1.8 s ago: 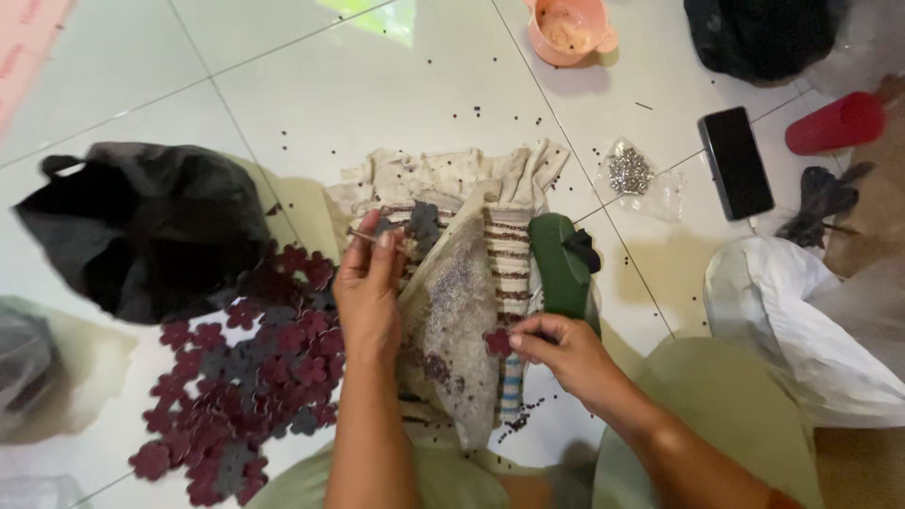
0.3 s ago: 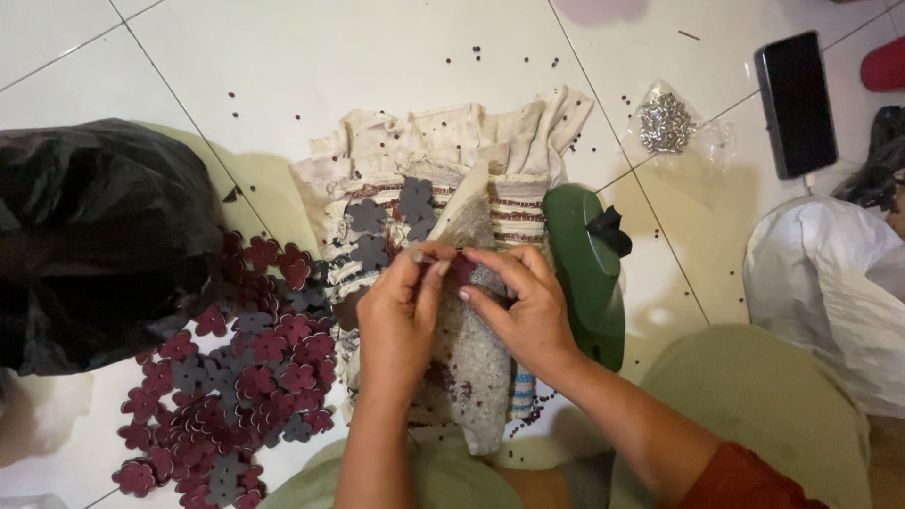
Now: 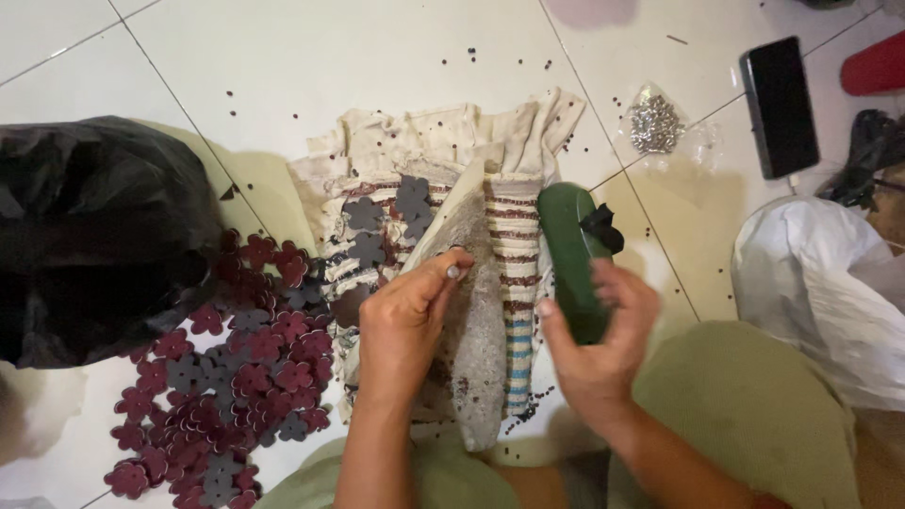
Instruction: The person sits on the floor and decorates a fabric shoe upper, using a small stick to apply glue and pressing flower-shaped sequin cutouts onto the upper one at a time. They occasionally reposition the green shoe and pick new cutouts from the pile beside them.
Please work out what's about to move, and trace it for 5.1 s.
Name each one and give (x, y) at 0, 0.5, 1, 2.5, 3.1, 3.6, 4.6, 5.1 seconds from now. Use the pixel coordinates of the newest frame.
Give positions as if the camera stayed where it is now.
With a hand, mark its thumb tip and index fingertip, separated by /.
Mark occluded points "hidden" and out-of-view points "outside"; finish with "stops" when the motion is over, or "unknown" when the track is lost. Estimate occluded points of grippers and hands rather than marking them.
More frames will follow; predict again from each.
green shoe form with black loop: (574, 257) (594, 269) (525, 335) (583, 252) (589, 264) stops
thin metal stick tool: (454, 271) (465, 251) hidden (458, 255) (426, 245) (208, 264) (410, 235) (417, 242)
maroon and grey flower cutout: (368, 249) (368, 249) (368, 249) (368, 249) (368, 249) (368, 249) (466, 255) (465, 258)
left hand: (453, 277)/(459, 257) (455, 279)/(466, 250) (456, 276)/(465, 257) (459, 265)/(465, 243) (440, 257)/(438, 237) (216, 266)/(188, 235) (431, 243)/(439, 230) (436, 249)/(443, 236)
right hand: (544, 302)/(596, 257) (577, 306)/(615, 261) (512, 374)/(553, 269) (575, 269)/(657, 233) (478, 258)/(483, 233) (396, 244)/(377, 219) (487, 263)/(479, 239) (484, 270)/(478, 242)

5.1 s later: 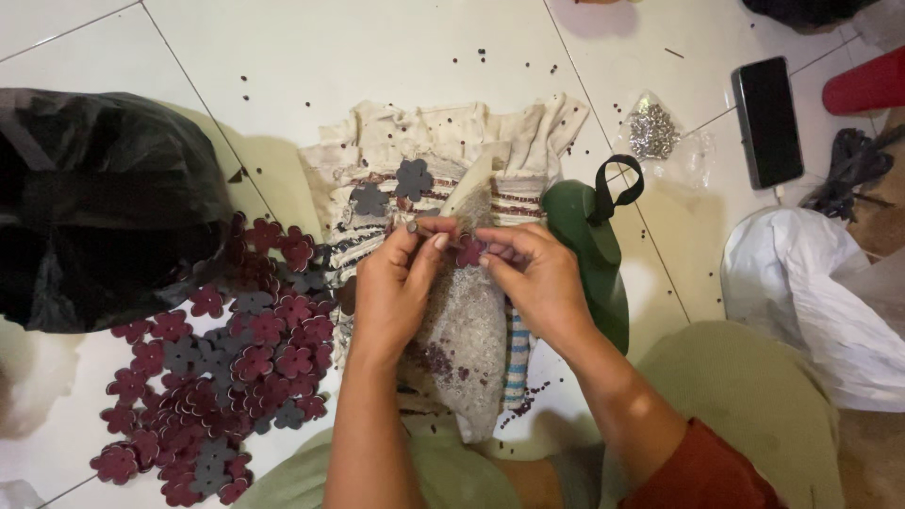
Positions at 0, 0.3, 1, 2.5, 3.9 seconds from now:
green shoe form with black loop: (588, 262) (588, 262) (590, 264) (537, 266) (583, 264)
thin metal stick tool: (423, 232) (450, 244) (487, 239) hidden (215, 249)
left hand: (441, 239)/(449, 228) (460, 253)/(464, 237) (472, 259)/(484, 231) (478, 259)/(469, 259) (222, 240)/(194, 213)
right hand: (486, 263)/(481, 236) (484, 262)/(481, 233) (572, 280)/(629, 234) (546, 330)/(584, 261) (424, 270)/(418, 233)

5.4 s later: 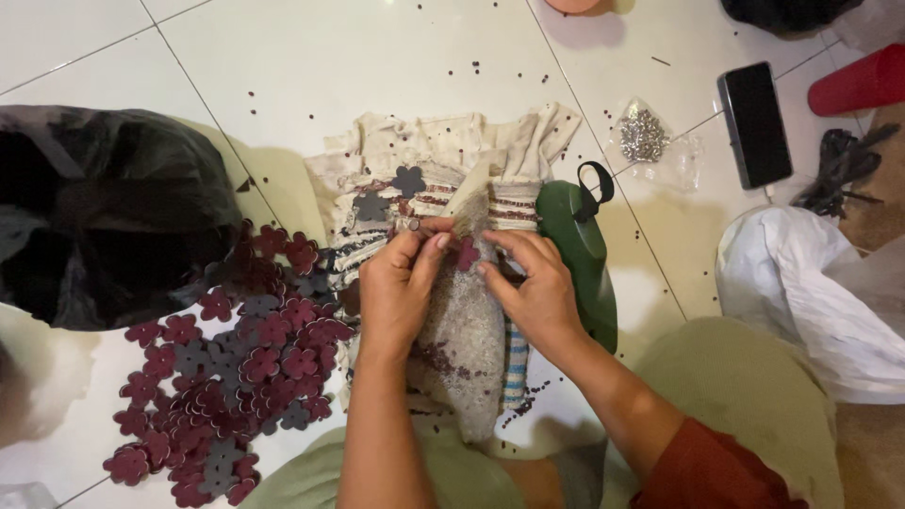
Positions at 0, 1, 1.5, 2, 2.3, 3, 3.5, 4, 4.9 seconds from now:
green shoe form with black loop: (581, 262) (572, 264) (818, 399) (799, 351) (511, 259) (525, 209) (540, 214) stops
thin metal stick tool: (423, 229) (473, 254) (481, 236) (467, 220) (447, 210) (403, 189) (366, 204) (409, 198) (250, 181)
maroon and grey flower cutout: hidden hidden hidden (382, 183) (382, 183) (382, 183) (382, 183) (382, 183) (344, 153)
left hand: (442, 238)/(444, 234) (464, 265)/(474, 246) (467, 259)/(476, 236) (465, 242)/(467, 225) (447, 237)/(446, 228) (401, 201)/(401, 186) (369, 211)/(358, 202) (431, 201)/(424, 196) (247, 177)/(244, 155)
right hand: (483, 269)/(489, 236) (550, 295)/(593, 250) (577, 378)/(615, 277) (583, 372)/(645, 263) (509, 311)/(540, 219) (496, 225)/(530, 198) (410, 233)/(417, 182) (460, 216)/(469, 177) (349, 157)/(346, 136)

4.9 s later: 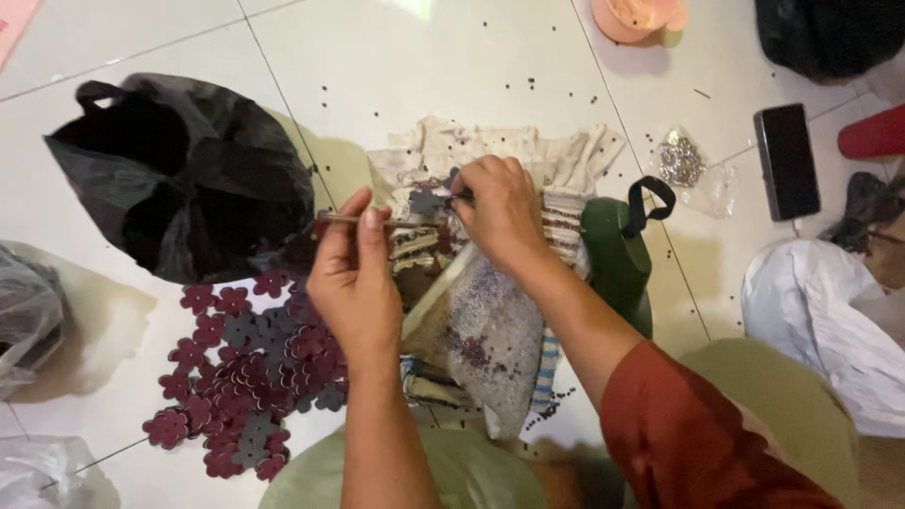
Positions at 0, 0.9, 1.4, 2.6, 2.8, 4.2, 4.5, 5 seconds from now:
green shoe form with black loop: (618, 262) (618, 262) (618, 262) (673, 264) outside (595, 243) (607, 234) (646, 208)
thin metal stick tool: (371, 221) (490, 241) (495, 241) (535, 243) (544, 249) hidden (519, 219) (466, 224)
maroon and grey flower cutout: (455, 199) (524, 260) (526, 260) hidden hidden hidden hidden (514, 232)
left hand: (371, 217)/(367, 195) (506, 248)/(505, 240) (510, 248)/(507, 248) (531, 260)/(539, 245) (527, 272)/(539, 248) (519, 239)/(521, 223) (520, 229)/(523, 210) (499, 227)/(498, 218)
right hand: (452, 201)/(454, 181) (541, 267)/(537, 242) (543, 269)/(537, 244) (647, 326)/(682, 280) (708, 421)/(793, 306) (579, 303)/(612, 241) (580, 267)/(632, 231) (533, 243)/(542, 201)

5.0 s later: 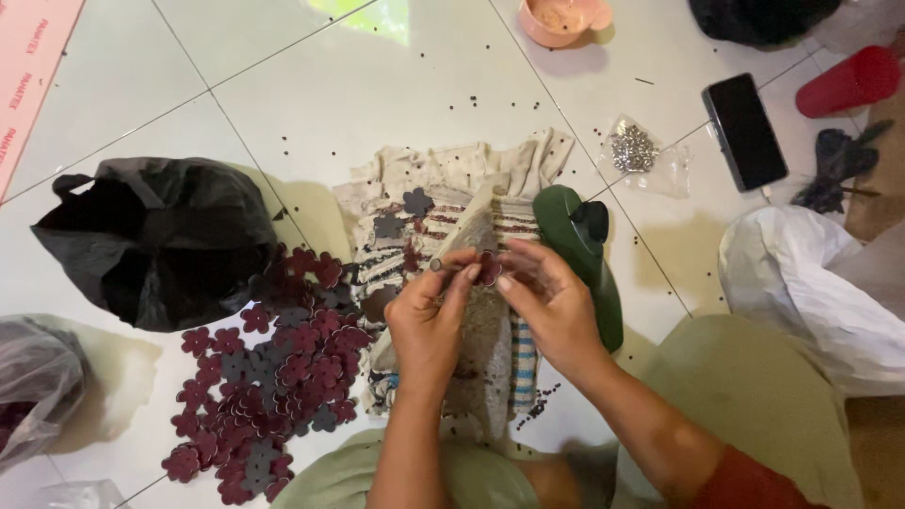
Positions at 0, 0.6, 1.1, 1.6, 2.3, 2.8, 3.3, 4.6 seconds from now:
green shoe form with black loop: (581, 259) (581, 259) (581, 259) (581, 259) (581, 259) (581, 259) (581, 259) (538, 267)
thin metal stick tool: (445, 266) (457, 241) (244, 265) (356, 235) (431, 244) (435, 246) (434, 247) hidden
maroon and grey flower cutout: (417, 202) (417, 202) (447, 209) (476, 216) (477, 258) (471, 262) (471, 262) hidden
left hand: (475, 264)/(474, 257) (470, 249)/(466, 237) (230, 261)/(233, 234) (364, 233)/(356, 211) (453, 251)/(454, 235) (456, 254)/(455, 246) (456, 257)/(452, 243) (486, 254)/(491, 241)
right hand: (511, 273)/(514, 233) (496, 271)/(494, 249) (406, 198)/(388, 174) (476, 214)/(468, 201) (500, 282)/(500, 256) (497, 284)/(498, 259) (498, 286)/(497, 260) (571, 341)/(591, 265)

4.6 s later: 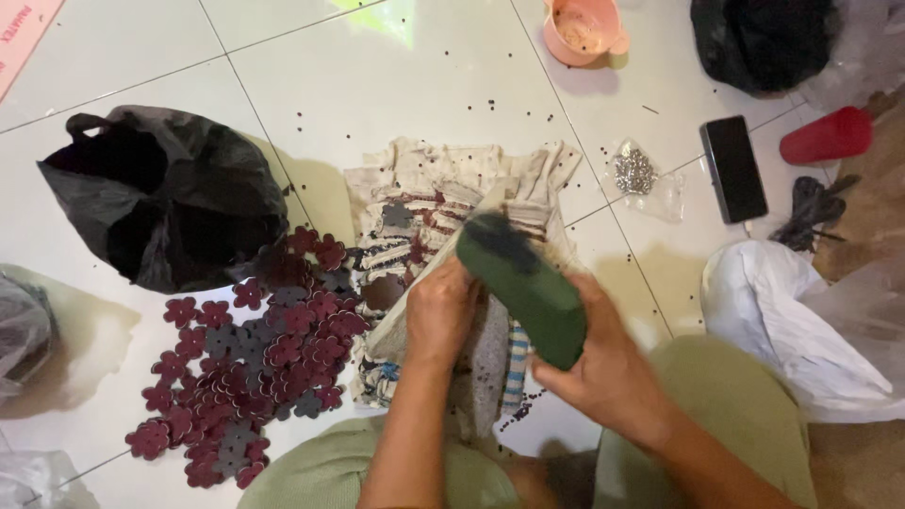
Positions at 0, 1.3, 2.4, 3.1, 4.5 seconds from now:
green shoe form with black loop: (526, 290) (573, 270) (591, 286) stops
thin metal stick tool: hidden (485, 269) (455, 272) (233, 282) (428, 267)
maroon and grey flower cutout: (397, 216) (397, 216) (397, 216) (406, 229) (479, 289)
left hand: (474, 270)/(480, 257) (479, 278)/(484, 260) (471, 277)/(468, 262) (216, 274)/(202, 252) (447, 278)/(446, 262)
right hand: (547, 362)/(574, 293) (555, 323)/(607, 265) (499, 287)/(501, 266) (406, 242)/(401, 216) (482, 304)/(481, 277)

